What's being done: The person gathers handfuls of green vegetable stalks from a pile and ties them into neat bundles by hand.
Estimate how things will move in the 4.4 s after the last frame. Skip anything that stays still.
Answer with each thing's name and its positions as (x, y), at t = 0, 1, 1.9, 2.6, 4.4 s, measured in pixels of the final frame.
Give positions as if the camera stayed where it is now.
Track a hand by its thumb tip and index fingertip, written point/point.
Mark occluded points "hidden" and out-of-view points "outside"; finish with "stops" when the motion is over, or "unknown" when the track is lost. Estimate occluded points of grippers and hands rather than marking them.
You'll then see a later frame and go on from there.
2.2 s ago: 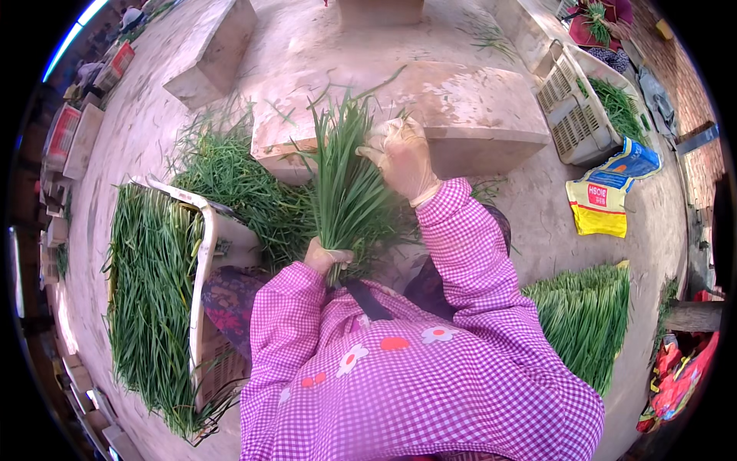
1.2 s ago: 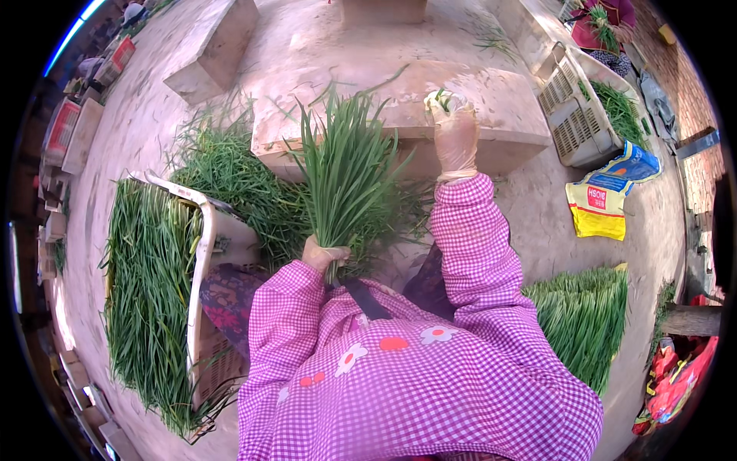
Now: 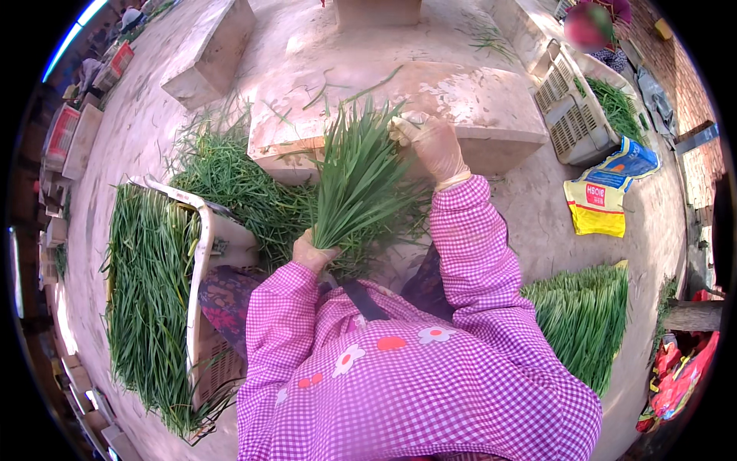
bunch of green chive stalks: (349, 190) (329, 177) (331, 187) (337, 183) (297, 163)
left hand: (337, 250)/(333, 233) (328, 239)/(319, 221) (319, 235)/(300, 217) (314, 231)/(302, 218) (248, 204)/(242, 189)
right hand: (393, 125)/(395, 120) (417, 113)/(417, 102) (362, 159)/(369, 135) (379, 142)/(389, 138) (360, 148)/(354, 137)

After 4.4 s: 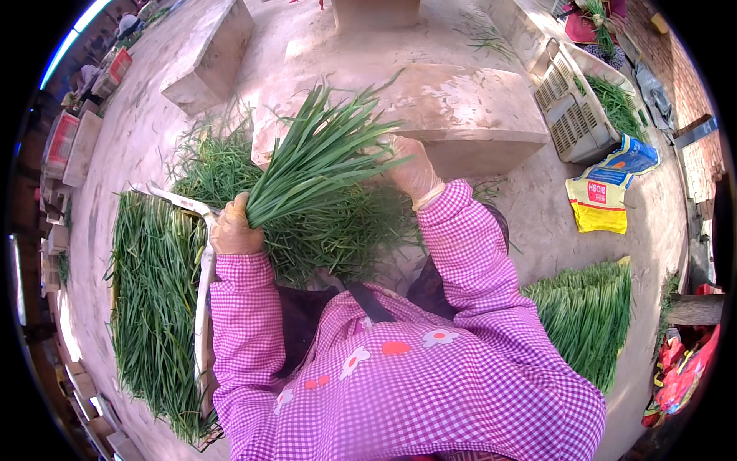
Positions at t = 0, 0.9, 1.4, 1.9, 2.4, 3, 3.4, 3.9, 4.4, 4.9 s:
left hand: (252, 210)/(246, 195) (248, 214)/(242, 194) (250, 215)/(245, 195) (250, 215)/(244, 196) (249, 216)/(243, 196) (246, 211)/(243, 197) (245, 215)/(237, 191) (246, 216)/(238, 189) (246, 217)/(237, 188) (241, 216)/(231, 186)
right hand: (365, 152)/(359, 142) (379, 145)/(379, 140) (394, 131)/(387, 128) (412, 117)/(405, 123) (412, 118)/(408, 115) (338, 202)/(341, 179) (409, 134)/(404, 130) (406, 124)/(401, 126) (361, 170)/(363, 166) (395, 152)/(390, 147)

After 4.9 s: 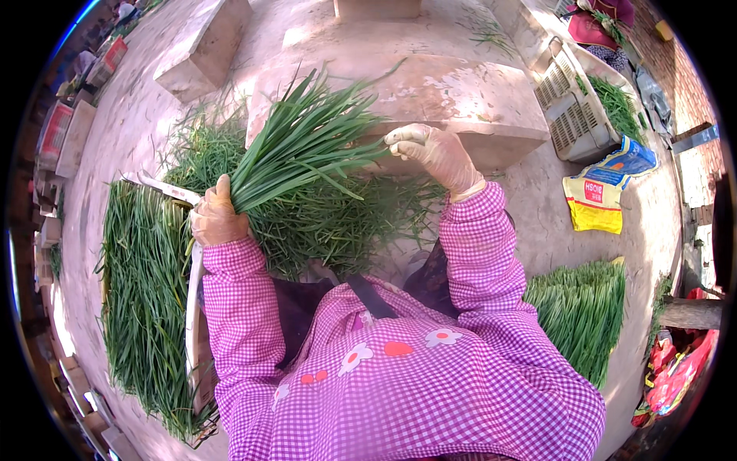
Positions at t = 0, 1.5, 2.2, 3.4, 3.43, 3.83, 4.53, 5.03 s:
bunch of green chive stalks: (288, 156) (299, 160) (308, 177) (319, 185) (319, 185) (316, 181) (321, 187) (315, 178)
left hand: (234, 206)/(224, 175) (243, 206)/(234, 176) (245, 206)/(243, 178) (252, 211)/(253, 181) (251, 211)/(252, 181) (249, 208)/(249, 179) (254, 212)/(253, 180) (249, 209)/(248, 178)
right hand: (397, 142)/(391, 138) (395, 135)/(389, 136) (401, 130)/(400, 123) (421, 120)/(416, 123) (431, 114)/(423, 117) (420, 124)/(412, 127) (391, 138)/(398, 128) (413, 131)/(409, 129)

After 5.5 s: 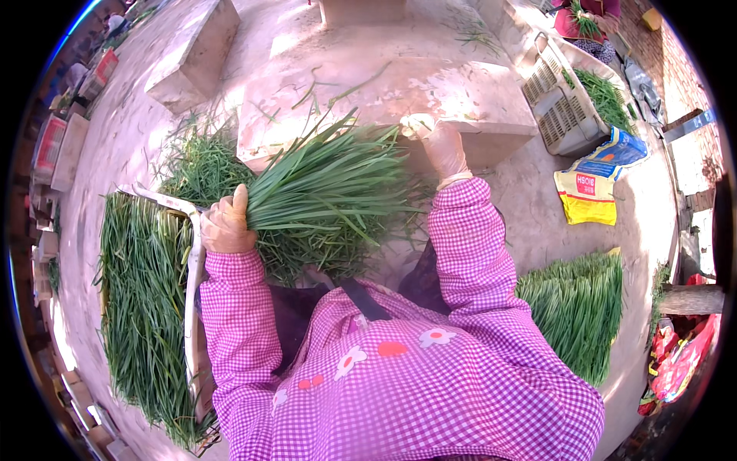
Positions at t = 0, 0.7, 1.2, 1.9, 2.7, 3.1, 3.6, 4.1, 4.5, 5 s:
bunch of green chive stalks: (307, 184) (258, 141) (319, 161) (278, 199) (303, 201) (311, 202) (312, 204) (310, 205) (314, 203) (327, 200)
left hand: (242, 217)/(241, 184) (254, 202)/(233, 193) (344, 227)/(297, 187) (292, 214)/(298, 179) (320, 220)/(317, 204) (330, 221)/(328, 205) (335, 219)/(331, 212) (334, 217)/(330, 206) (335, 214)/(333, 208) (344, 214)/(335, 207)
right hand: (408, 121)/(404, 119) (388, 122)/(387, 110) (312, 195)/(308, 187) (312, 235)/(302, 236) (306, 208)/(305, 191) (338, 167)/(338, 163) (319, 203)/(314, 185) (321, 196)/(322, 189) (362, 144)/(358, 142) (339, 182)/(340, 170)

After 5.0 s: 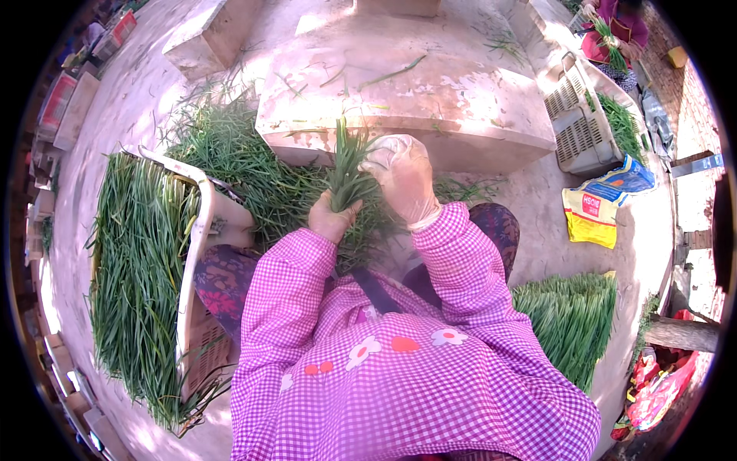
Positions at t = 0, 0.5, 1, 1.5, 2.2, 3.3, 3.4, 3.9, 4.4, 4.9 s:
bunch of green chive stalks: (344, 184) (308, 181) (324, 189) (321, 186) (338, 192) (345, 193) (343, 196) stops
left hand: (360, 201)/(351, 193) (328, 181)/(320, 172) (339, 198)/(338, 169) (336, 194)/(341, 179) (359, 208)/(359, 198) (364, 211)/(362, 204) (364, 215)/(363, 206) (363, 210)/(360, 207) (365, 221)/(366, 202) (368, 221)/(367, 210)
right hand: (365, 168)/(367, 155) (338, 240)/(347, 194) (338, 242)/(331, 229) (348, 230)/(358, 222) (369, 162)/(371, 150) (384, 162)/(387, 145) (362, 176)/(368, 156) (429, 136)/(427, 121) (356, 186)/(357, 153) (367, 175)/(367, 160)

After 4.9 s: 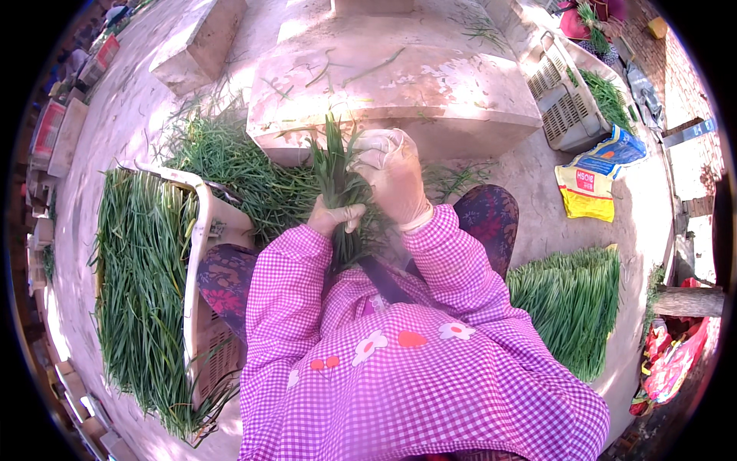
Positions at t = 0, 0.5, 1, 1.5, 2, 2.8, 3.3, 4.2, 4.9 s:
bunch of green chive stalks: (337, 190) (339, 178) (344, 187) (349, 194) (352, 193) (352, 196) (349, 196) (345, 193) (352, 201)
left hand: (363, 208)/(361, 199) (346, 187)/(340, 182) (335, 198)/(335, 169) (337, 197)/(341, 172) (341, 198)/(343, 173) (337, 199)/(346, 174) (334, 199)/(341, 172) (335, 198)/(337, 173) (344, 205)/(347, 179)
right hand: (357, 162)/(356, 147) (392, 152)/(399, 140) (397, 158)/(396, 160) (407, 188)/(413, 176) (442, 170)/(439, 161) (433, 160)/(428, 156) (462, 137)/(455, 137) (399, 181)/(405, 172) (399, 171)/(406, 172)

